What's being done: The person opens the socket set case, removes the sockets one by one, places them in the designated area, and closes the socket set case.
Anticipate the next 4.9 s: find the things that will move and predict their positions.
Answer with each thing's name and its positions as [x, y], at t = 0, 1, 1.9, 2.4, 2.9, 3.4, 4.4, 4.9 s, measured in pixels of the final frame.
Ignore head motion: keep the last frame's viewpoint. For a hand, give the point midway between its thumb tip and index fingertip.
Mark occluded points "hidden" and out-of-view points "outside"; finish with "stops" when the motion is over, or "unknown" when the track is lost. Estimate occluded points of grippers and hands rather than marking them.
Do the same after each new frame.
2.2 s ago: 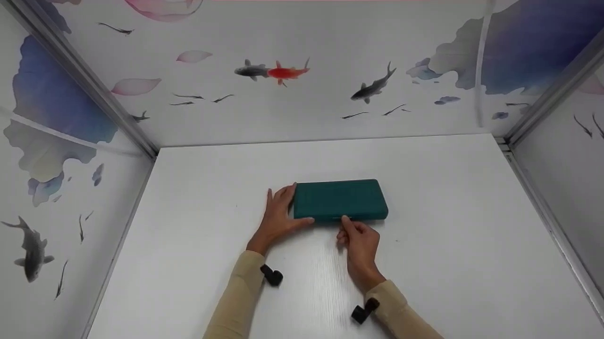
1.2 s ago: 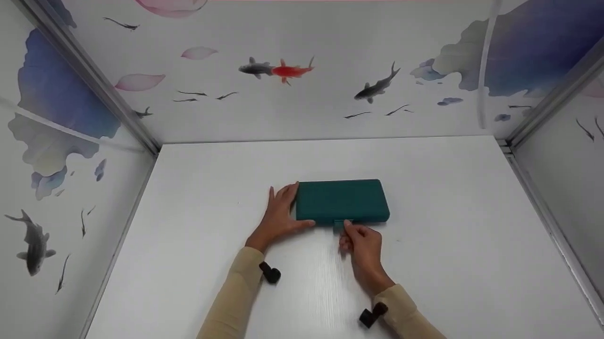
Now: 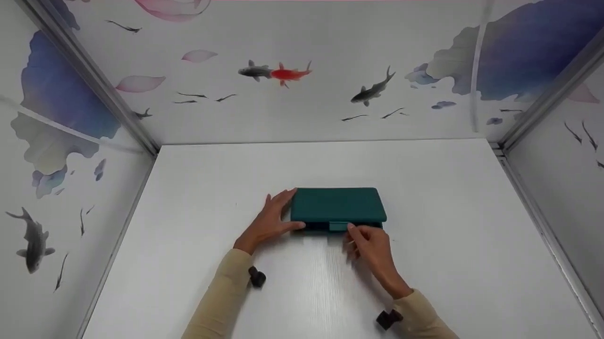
left hand: [306, 207] [305, 201] [307, 219] stops
right hand: [350, 232] [388, 210] [391, 198] [390, 182] [386, 178] [382, 177] [377, 179] [376, 183]

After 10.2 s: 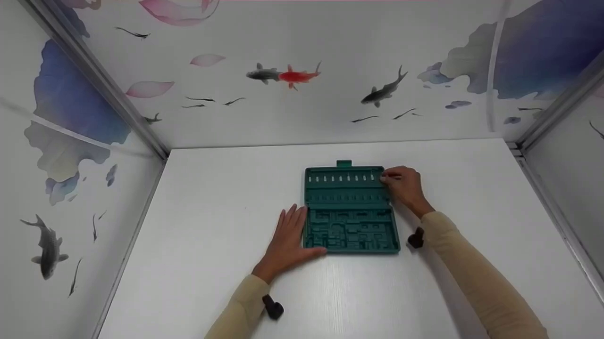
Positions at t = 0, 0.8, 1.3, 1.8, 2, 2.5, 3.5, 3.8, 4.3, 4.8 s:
small metal bit socket: [381, 175] [385, 170] [397, 183] [415, 197] [414, 199] [413, 200] hidden hidden hidden hidden
right hand: [386, 176] [390, 170] [401, 181] [418, 197] [417, 202] [417, 202] [418, 196] [403, 183] [384, 180] [378, 179]

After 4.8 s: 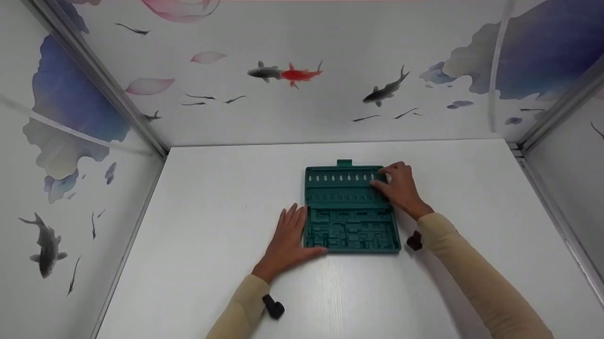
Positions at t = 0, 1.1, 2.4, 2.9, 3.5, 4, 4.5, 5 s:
small metal bit socket: [373, 176] [373, 176] [379, 169] [403, 172] [425, 198] [425, 201] stops
right hand: [379, 178] [374, 178] [384, 170] [405, 174] [428, 201] stops

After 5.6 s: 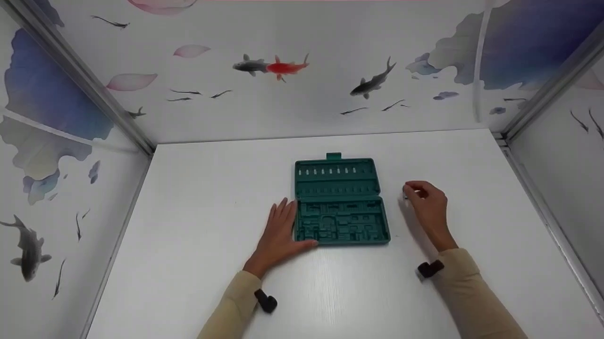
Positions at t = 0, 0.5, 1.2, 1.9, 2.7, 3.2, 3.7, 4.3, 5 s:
small metal bit socket: [355, 169] [355, 169] [355, 169] [354, 170] [355, 169] [366, 165] [387, 176] [415, 182] [421, 192]
right hand: [408, 185] [371, 176] [359, 172] [359, 171] [360, 170] [371, 168] [391, 176] [417, 183] [423, 195]

